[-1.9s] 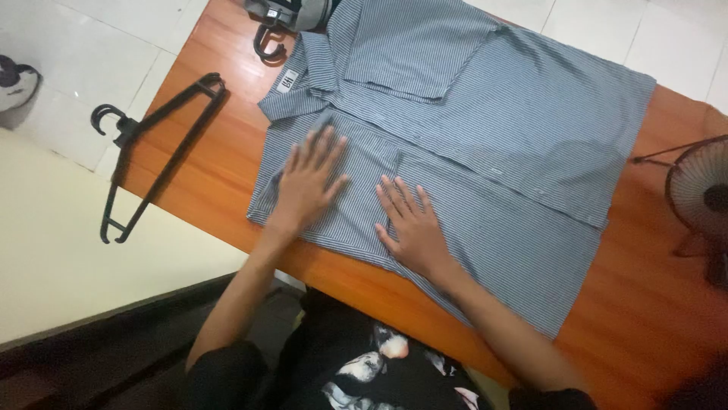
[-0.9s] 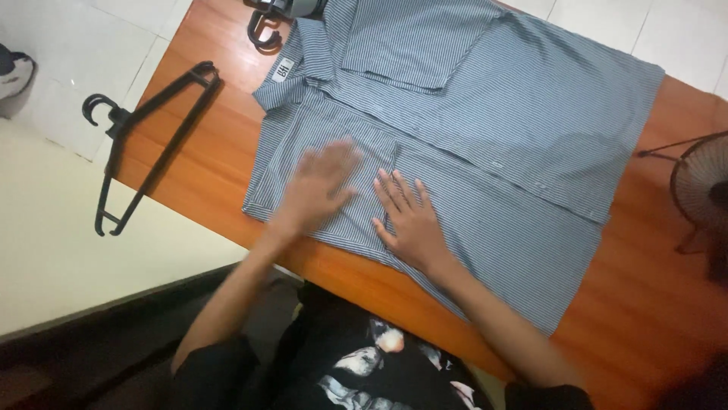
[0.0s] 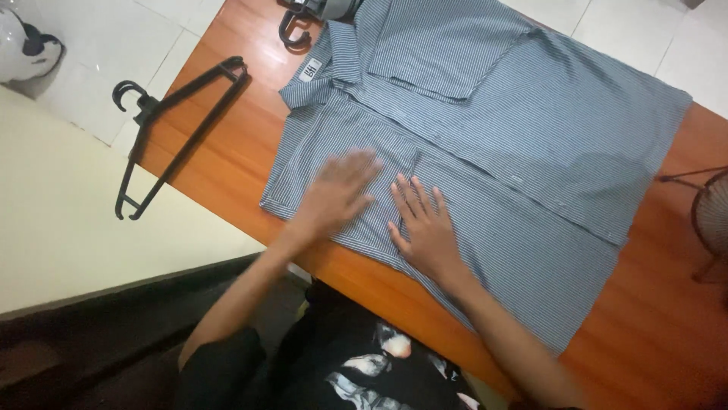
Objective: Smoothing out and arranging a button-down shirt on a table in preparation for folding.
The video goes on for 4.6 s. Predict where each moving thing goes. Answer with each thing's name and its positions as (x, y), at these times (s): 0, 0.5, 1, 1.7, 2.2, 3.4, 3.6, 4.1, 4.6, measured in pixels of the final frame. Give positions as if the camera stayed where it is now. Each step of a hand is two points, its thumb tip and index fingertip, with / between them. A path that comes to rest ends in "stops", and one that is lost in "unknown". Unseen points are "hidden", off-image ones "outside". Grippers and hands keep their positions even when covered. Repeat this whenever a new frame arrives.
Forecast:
blue striped button-down shirt: (469, 157) (460, 154) (450, 153) (434, 142) (428, 137) (421, 135) stops
left hand: (376, 198)/(381, 163) (345, 160)/(341, 124) (393, 185)/(416, 151) (383, 178)/(406, 149) (383, 177)/(403, 148) (353, 190)/(356, 152) (333, 164)/(311, 117) (352, 188)/(356, 155) (350, 181)/(349, 145)
right hand: (390, 223)/(391, 186) (392, 217)/(398, 179) (376, 223)/(385, 187) (365, 228)/(382, 191) (465, 214)/(490, 185) (368, 210)/(361, 172) (370, 212)/(369, 175) (374, 212)/(368, 174) (379, 212)/(370, 174)

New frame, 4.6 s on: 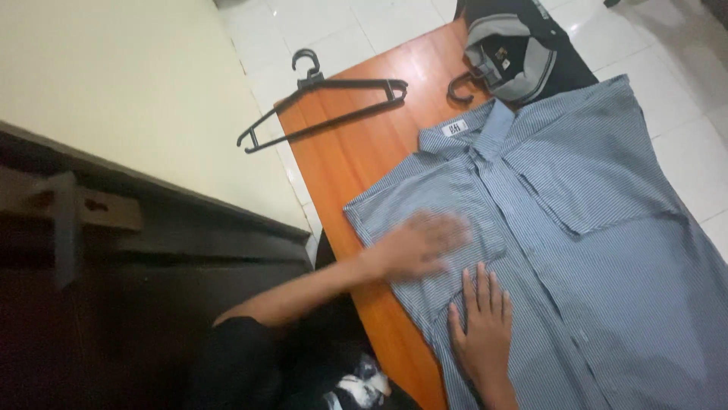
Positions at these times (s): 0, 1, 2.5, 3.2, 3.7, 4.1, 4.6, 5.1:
left hand: (448, 263)/(468, 233) (427, 214)/(437, 179) (436, 223)/(449, 181) (457, 267)/(480, 238) (446, 251)/(467, 221) (427, 211)/(439, 179) (427, 208)/(439, 176) (437, 220)/(452, 186)

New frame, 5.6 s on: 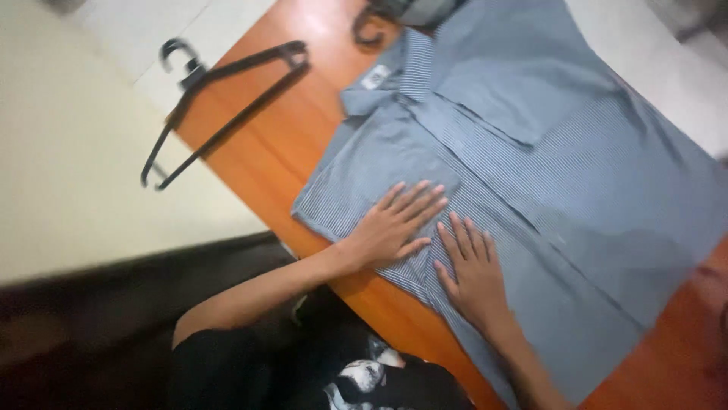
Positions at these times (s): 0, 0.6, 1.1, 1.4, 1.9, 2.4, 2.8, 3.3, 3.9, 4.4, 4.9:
blue striped button-down shirt: (500, 194) (529, 204) (536, 207) (548, 216) (547, 213) (548, 215) (553, 213) (552, 216) (545, 215) stops
left hand: (430, 243)/(444, 201) (494, 226)/(493, 210) (485, 230)/(498, 220) (485, 230)/(503, 220) (488, 224)/(503, 222) (489, 224)/(503, 223) (490, 223)/(503, 225) (488, 223)/(503, 225) (486, 223)/(502, 224) stops
right hand: (435, 262)/(439, 225) (450, 252)/(479, 223) (586, 309)/(636, 302) (500, 297)/(534, 274) (429, 274)/(462, 241) (509, 282)/(544, 264) (632, 373)/(674, 368) (586, 314)/(623, 295) (545, 318)/(580, 299) (464, 288)/(490, 258) (460, 270)/(496, 238)

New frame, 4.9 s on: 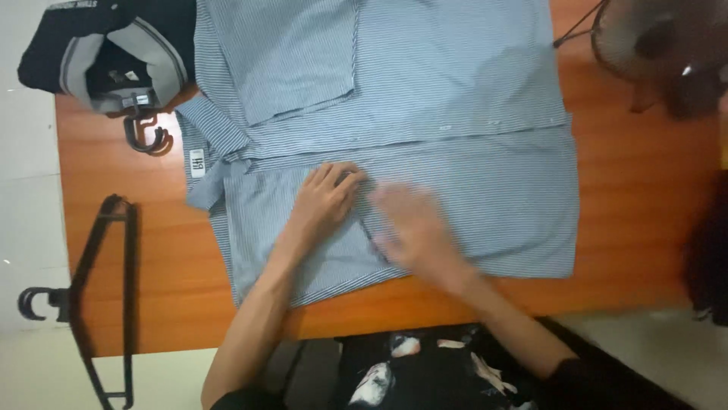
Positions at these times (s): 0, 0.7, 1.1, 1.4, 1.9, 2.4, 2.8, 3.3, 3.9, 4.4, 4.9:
left hand: (354, 188)/(365, 175) (349, 184)/(359, 179) (350, 185)/(358, 177) (343, 182)/(353, 177) (345, 181)/(353, 178) (345, 184)/(353, 179) (346, 187)/(352, 184) (334, 182)/(353, 173) (339, 183)/(347, 147) (326, 190)/(352, 172) (325, 183)/(337, 179)
right hand: (375, 238)/(371, 193) (364, 278)/(352, 238) (518, 191)/(544, 161) (367, 261)/(353, 223) (463, 196)/(469, 165) (513, 209)/(521, 177) (349, 272)/(341, 232) (531, 194)/(562, 167) (500, 217)/(508, 181) (357, 278)/(348, 234) (389, 231)/(388, 193)

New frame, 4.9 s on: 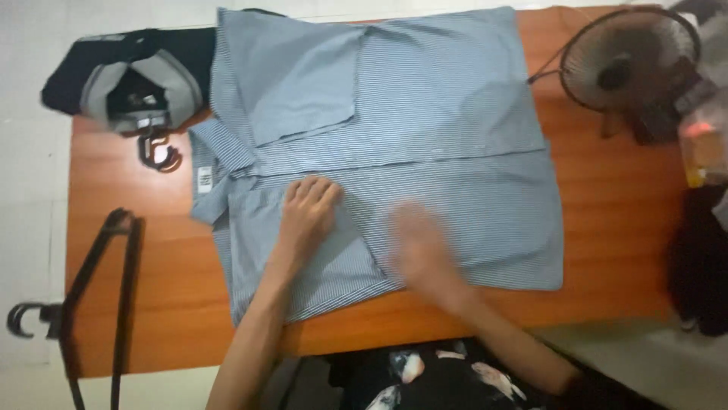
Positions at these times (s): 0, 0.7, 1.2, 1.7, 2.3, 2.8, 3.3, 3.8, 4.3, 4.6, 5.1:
blue striped button-down shirt: (381, 162) (389, 156) (384, 152) (382, 163) (379, 167) (378, 159) (382, 158) (380, 172) (365, 166) (380, 166) (377, 161)
right hand: (390, 245)/(389, 208) (423, 224)/(439, 184) (511, 172)/(527, 143) (388, 260)/(380, 225) (338, 301)/(329, 260) (515, 207)/(529, 181) (471, 232)/(473, 201) (327, 304)/(320, 255) (419, 228)/(435, 181) (386, 253)/(385, 210) (368, 258)/(373, 211)

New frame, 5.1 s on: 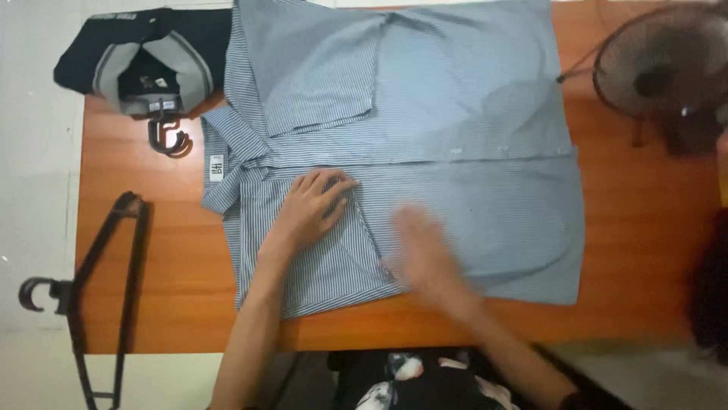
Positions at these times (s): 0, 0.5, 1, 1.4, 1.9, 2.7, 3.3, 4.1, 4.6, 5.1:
left hand: (343, 201)/(355, 182) (342, 195)/(352, 182) (342, 196)/(342, 183) (338, 187)/(346, 178) (338, 187)/(351, 176) (337, 187)/(351, 176) (342, 189)/(351, 179) (343, 191)/(352, 180) (340, 195)/(347, 188) (340, 196)/(350, 188)
right hand: (383, 259)/(392, 211) (534, 206)/(559, 179) (454, 248)/(451, 215) (418, 248)/(423, 215) (410, 263)/(400, 232) (418, 246)/(416, 209) (357, 302)/(339, 280) (570, 195)/(551, 231) (581, 178)/(567, 164) (578, 178)/(567, 209)

